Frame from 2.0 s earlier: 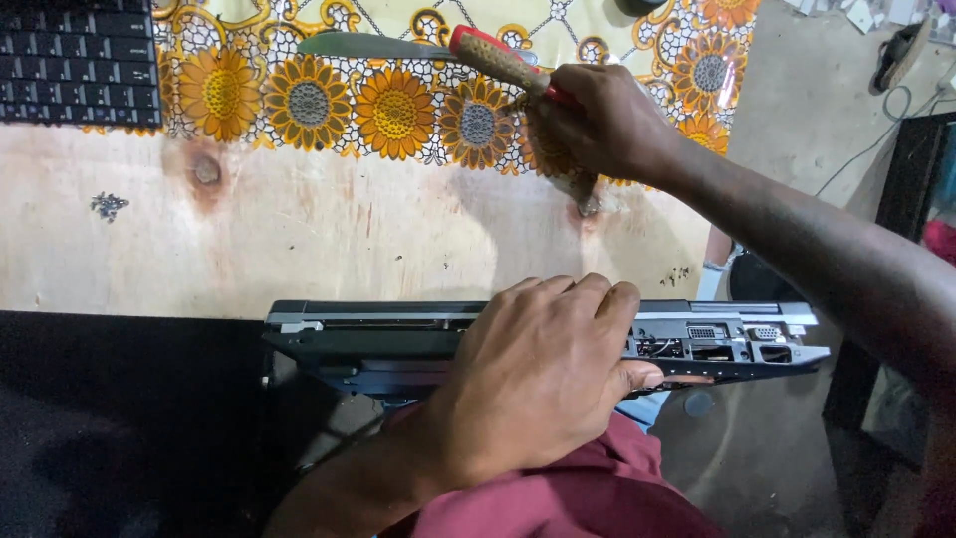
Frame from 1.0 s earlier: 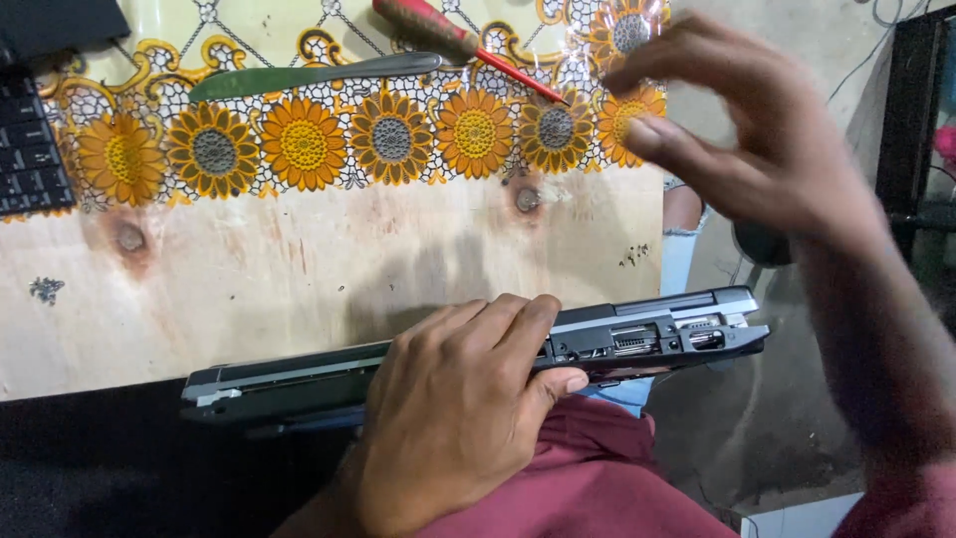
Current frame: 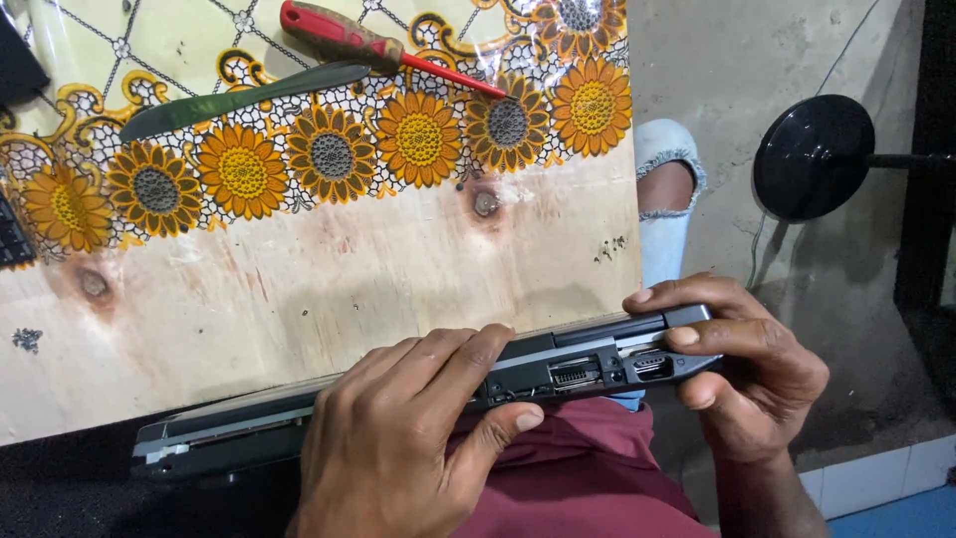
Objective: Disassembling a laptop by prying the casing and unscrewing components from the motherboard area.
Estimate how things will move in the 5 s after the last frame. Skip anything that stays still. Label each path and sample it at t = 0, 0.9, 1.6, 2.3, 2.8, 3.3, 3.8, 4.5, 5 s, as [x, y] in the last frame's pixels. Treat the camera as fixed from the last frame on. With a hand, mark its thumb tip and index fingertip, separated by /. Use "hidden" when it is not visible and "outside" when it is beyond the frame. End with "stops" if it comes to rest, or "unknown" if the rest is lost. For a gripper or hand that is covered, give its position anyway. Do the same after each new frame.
black and silver laptop: [430, 395] [468, 401] [617, 340] [663, 313] [676, 300] [659, 305] stops
left hand: [532, 413]/[502, 341] [517, 419]/[508, 336] [550, 399]/[509, 318] [597, 357]/[538, 290] [593, 342]/[527, 282] [578, 349]/[510, 288] [584, 347]/[515, 290] [605, 342]/[530, 284] [595, 337]/[521, 281]
right hand: [691, 401]/[677, 346] [711, 384]/[706, 337] [689, 378]/[741, 312] [722, 344]/[758, 297] [776, 312]/[794, 294] [758, 316]/[773, 296] [758, 317]/[771, 294] [736, 321]/[759, 291] [749, 315]/[757, 293]

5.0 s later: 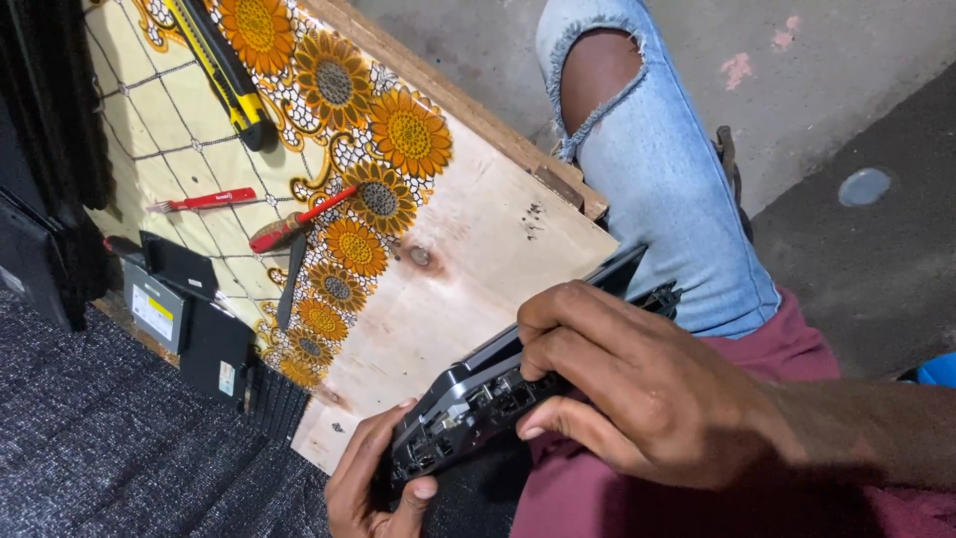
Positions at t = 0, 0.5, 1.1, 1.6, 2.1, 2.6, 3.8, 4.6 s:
black and silver laptop: [503, 390] [509, 383] [510, 379] [507, 390] [502, 392] [494, 397] [499, 395] [491, 428]
left hand: [434, 477]/[416, 411] [445, 476]/[421, 409] [442, 471]/[421, 414] [437, 474]/[421, 418] [430, 480]/[414, 421] [439, 483]/[411, 418] [443, 468]/[407, 421] [449, 488]/[418, 438]
right hand: [533, 425]/[539, 389] [544, 406]/[555, 375] [539, 420]/[564, 360] [534, 442]/[514, 362] [543, 419]/[510, 343] [528, 424]/[505, 349] [570, 392]/[540, 328] [509, 469]/[491, 395]

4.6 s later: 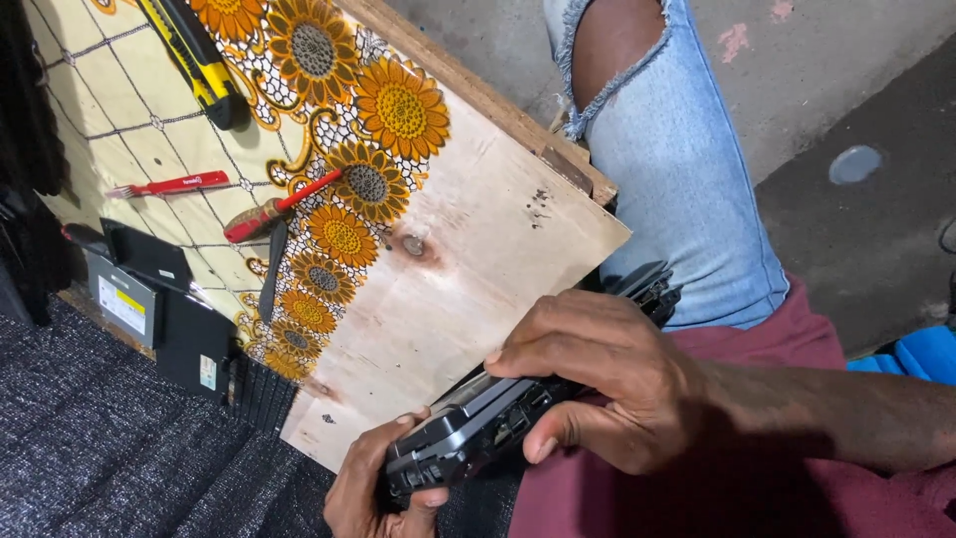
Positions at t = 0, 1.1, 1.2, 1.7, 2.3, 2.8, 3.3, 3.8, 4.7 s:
black and silver laptop: [496, 414] [385, 506] [377, 517] [376, 501] [371, 500] [353, 514] [343, 522] [340, 518] [343, 506]
left hand: [448, 477]/[412, 426] outside/[364, 493] outside/[351, 502] outside/[355, 470] outside/[349, 485] outside/[351, 490] outside/[353, 496] outside/[364, 471] outside/[388, 484]
right hand: [525, 453]/[503, 378] [543, 496]/[517, 378] [539, 521]/[525, 381] [522, 533]/[529, 368] [509, 524]/[513, 370] outside/[479, 391] outside/[453, 417] outside/[449, 416] outside/[447, 448]

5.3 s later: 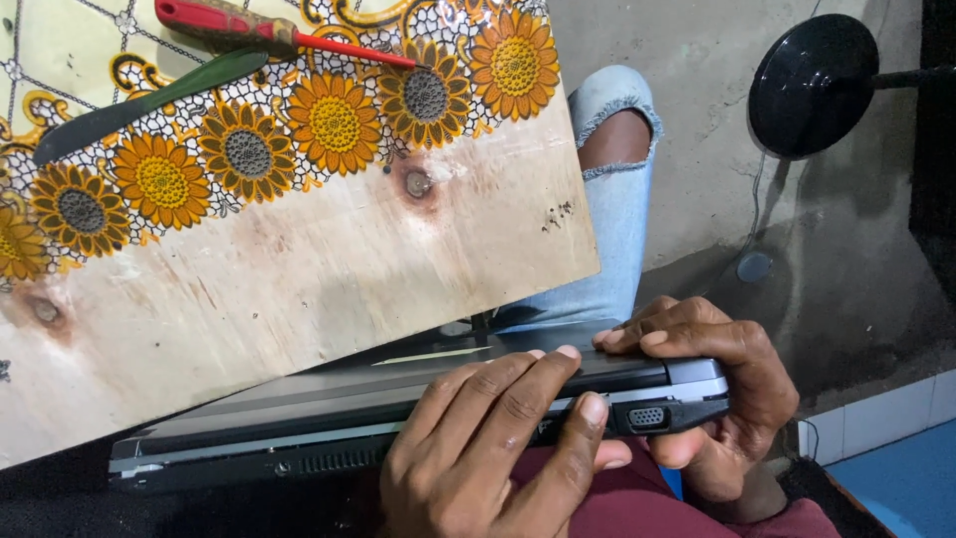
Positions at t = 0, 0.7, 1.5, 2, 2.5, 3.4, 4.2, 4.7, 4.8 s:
black and silver laptop: [426, 414] [442, 416] [423, 427] [407, 427] [411, 425] [409, 436] [397, 438] [402, 443] [400, 446]
left hand: [625, 431]/[594, 409] [535, 471]/[516, 372] [470, 476]/[457, 433] [462, 481]/[473, 449] [468, 447]/[492, 447] [476, 472]/[463, 441] [499, 459]/[496, 441] [486, 462]/[474, 436] [488, 475]/[466, 401]
right hand: [666, 439]/[657, 344] [648, 462]/[638, 411] [653, 451]/[646, 379] [637, 449]/[627, 359] [633, 447]/[621, 372] [626, 451]/[618, 385] [567, 459]/[555, 379] [560, 461]/[556, 401] [561, 465]/[556, 403]

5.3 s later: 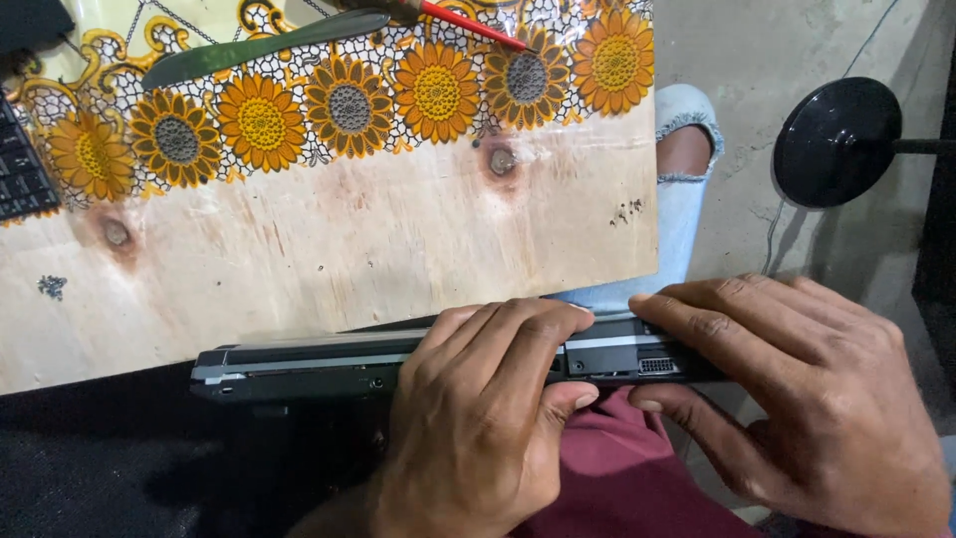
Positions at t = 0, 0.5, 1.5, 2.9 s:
left hand: [586, 391]/[589, 321] [582, 388]/[588, 294] [592, 397]/[598, 335] [589, 406]/[608, 316]
right hand: [650, 397]/[644, 307] [640, 398]/[640, 309] [674, 414]/[677, 333] [671, 405]/[684, 386]

